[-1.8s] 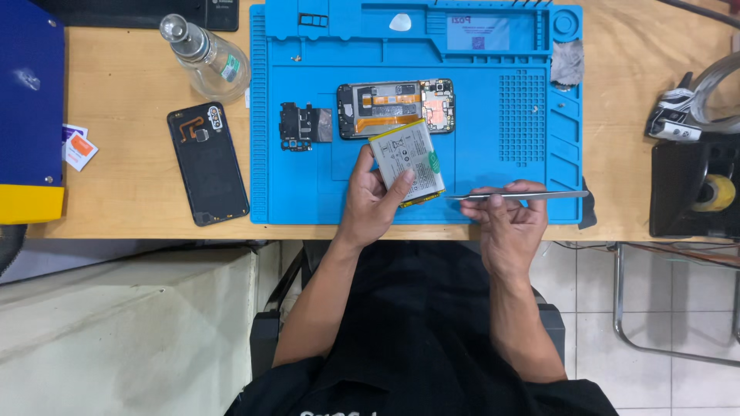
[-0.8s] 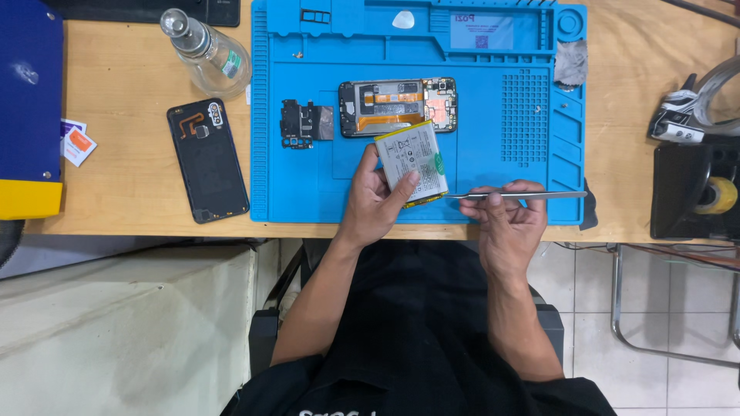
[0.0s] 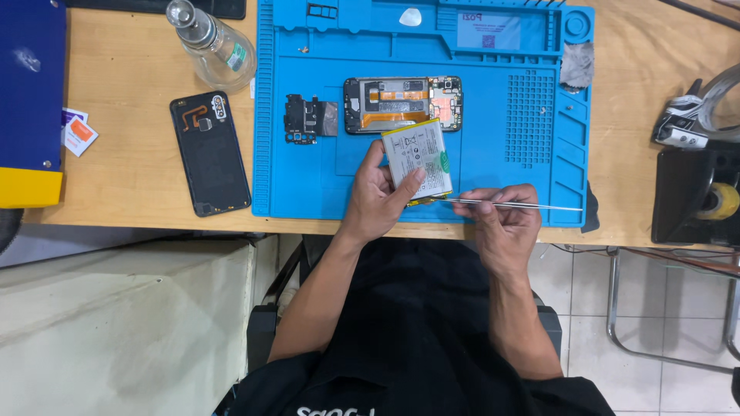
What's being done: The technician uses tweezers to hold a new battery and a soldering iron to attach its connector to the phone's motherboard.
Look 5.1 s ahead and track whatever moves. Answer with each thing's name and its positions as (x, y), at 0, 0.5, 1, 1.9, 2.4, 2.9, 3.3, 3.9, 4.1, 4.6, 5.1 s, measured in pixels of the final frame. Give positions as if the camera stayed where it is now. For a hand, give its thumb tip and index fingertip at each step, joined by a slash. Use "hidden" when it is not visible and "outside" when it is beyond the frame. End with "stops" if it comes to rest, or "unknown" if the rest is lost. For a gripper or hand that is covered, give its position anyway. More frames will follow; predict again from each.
silver phone battery with yellow edges: (416, 161) (417, 162) (416, 163) (417, 164) (419, 168) (423, 168) (431, 171) (428, 175) (431, 183) (453, 223) (459, 232)
metal tweezers: (512, 205) (504, 203) (535, 206) (511, 196) (514, 197) (517, 204) (518, 208) (517, 219) (527, 240) (560, 286) (562, 286)
left hand: (429, 181)/(415, 152) (427, 181)/(414, 155) (429, 184)/(415, 155) (426, 182)/(415, 156) (428, 184)/(417, 159) (432, 188)/(422, 161) (446, 231)/(426, 165) (435, 228)/(418, 167) (441, 245)/(423, 173) (449, 293)/(435, 203) (448, 302)/(439, 210)
right hand: (487, 206)/(502, 203) (473, 208)/(491, 204) (510, 207)/(528, 202) (483, 200)/(494, 200) (482, 205)/(496, 204) (482, 207)/(497, 206) (487, 212)/(502, 209) (483, 225)/(501, 223) (490, 247)/(515, 250) (523, 302)/(550, 307) (527, 301)/(556, 306)

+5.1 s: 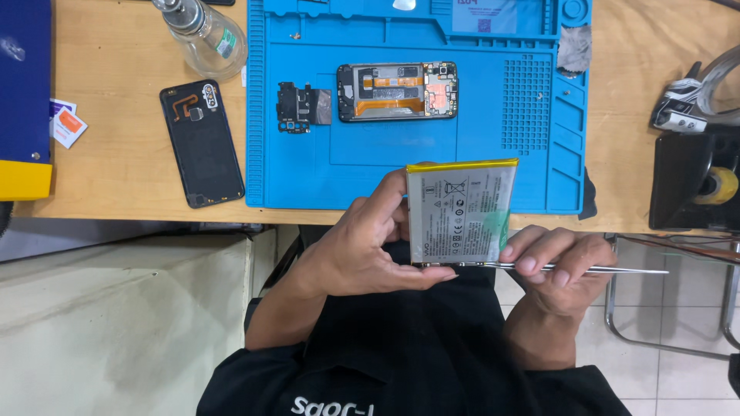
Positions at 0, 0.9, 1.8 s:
silver phone battery with yellow edges: (459, 214) (403, 160) (407, 155)
metal tweezers: (564, 268) (605, 213) outside
left hand: (449, 285)/(438, 192) (419, 222)/(393, 149) (407, 207)/(378, 125)
right hand: (529, 285)/(559, 289) (569, 216)/(582, 210) outside

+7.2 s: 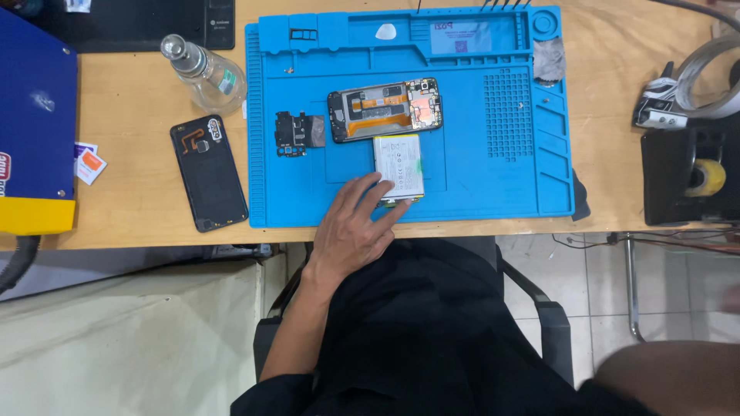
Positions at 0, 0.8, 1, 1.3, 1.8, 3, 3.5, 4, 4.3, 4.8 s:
black soldering iron: hidden (495, 242) (506, 246) (506, 243) (510, 246) (475, 247) (478, 231) stops
left hand: (388, 225)/(407, 207) (402, 230)/(404, 219) (427, 207)/(420, 201) (474, 53)/(473, 26) outside (402, 219)/(403, 208) (399, 213)/(400, 204) stops
right hand: (665, 294)/(678, 311) (462, 230)/(471, 227) (471, 227)/(477, 226) (472, 227)/(479, 225) (474, 225)/(480, 222) (436, 223)/(444, 224) (443, 212)/(446, 225) stops

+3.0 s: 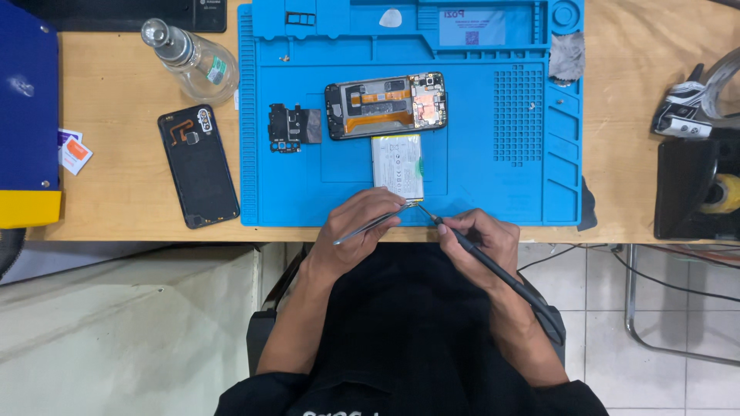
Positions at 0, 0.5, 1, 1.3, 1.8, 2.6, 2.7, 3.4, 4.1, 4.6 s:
metal tweezers: (373, 223) (374, 214) (371, 207) (371, 208) (373, 210) (376, 212) (374, 214) (376, 217) (381, 243) (385, 260)
black soldering iron: (480, 255) (484, 238) stops
left hand: (404, 226)/(406, 214) (401, 218)/(402, 209) (400, 215)/(402, 206) (399, 214)/(402, 206) (400, 214)/(403, 206) (401, 217)/(405, 210) (402, 218)/(404, 211) (403, 220)/(405, 212) (410, 235)/(411, 226) (412, 243)/(410, 235)
right hand: (439, 228)/(448, 228) (448, 217)/(451, 230) stops

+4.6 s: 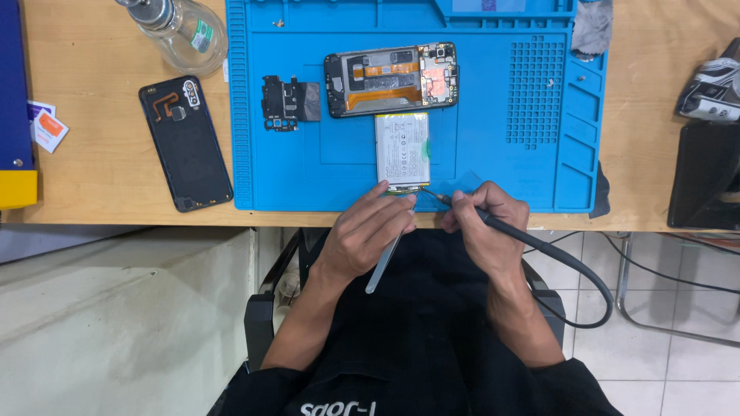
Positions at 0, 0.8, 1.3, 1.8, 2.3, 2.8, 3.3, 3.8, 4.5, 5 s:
metal tweezers: (390, 248) (389, 251) (395, 257) (391, 257) (388, 253) (384, 252) (360, 234) (393, 244) (413, 229) (424, 246)
black soldering iron: (495, 223) (496, 222) (497, 222) (494, 222) (495, 221) (494, 220) (505, 242) (516, 261) (548, 259) (536, 268)
left hand: (418, 231)/(418, 222) (420, 233)/(419, 222) (419, 237)/(421, 227) (418, 238)/(420, 227) (416, 235)/(418, 225) (413, 235)/(416, 224) (395, 229)/(398, 218) (429, 239)/(432, 226) (448, 226)/(454, 212) (460, 238)/(471, 230)
right hand: (456, 197)/(456, 217) (458, 197)/(458, 217) (460, 196)/(460, 217) (457, 196)/(457, 217) (458, 196)/(458, 217) (457, 196)/(459, 216) (475, 224)/(483, 226) (482, 239)/(494, 240) (518, 235)/(528, 237) (503, 240)/(514, 242)

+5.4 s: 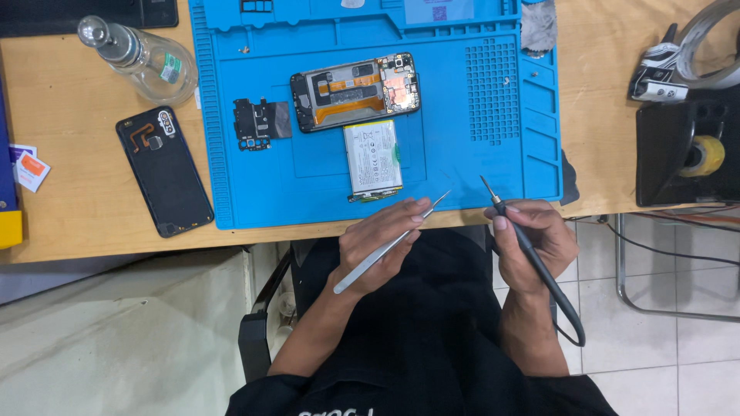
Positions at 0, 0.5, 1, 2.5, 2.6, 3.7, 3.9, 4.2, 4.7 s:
metal tweezers: (391, 244) (285, 226) (296, 235) (369, 210) stops
black soldering iron: (528, 248) (654, 229) (480, 244) (466, 220) stops
left hand: (425, 236)/(429, 225) (314, 221)/(310, 205) (325, 226)/(335, 219) (366, 234)/(370, 226) (368, 235)/(374, 222) (370, 232)/(364, 235) stops
right hand: (497, 220)/(508, 222) (654, 194)/(661, 191) (447, 228)/(459, 233) (428, 199)/(436, 221) stops

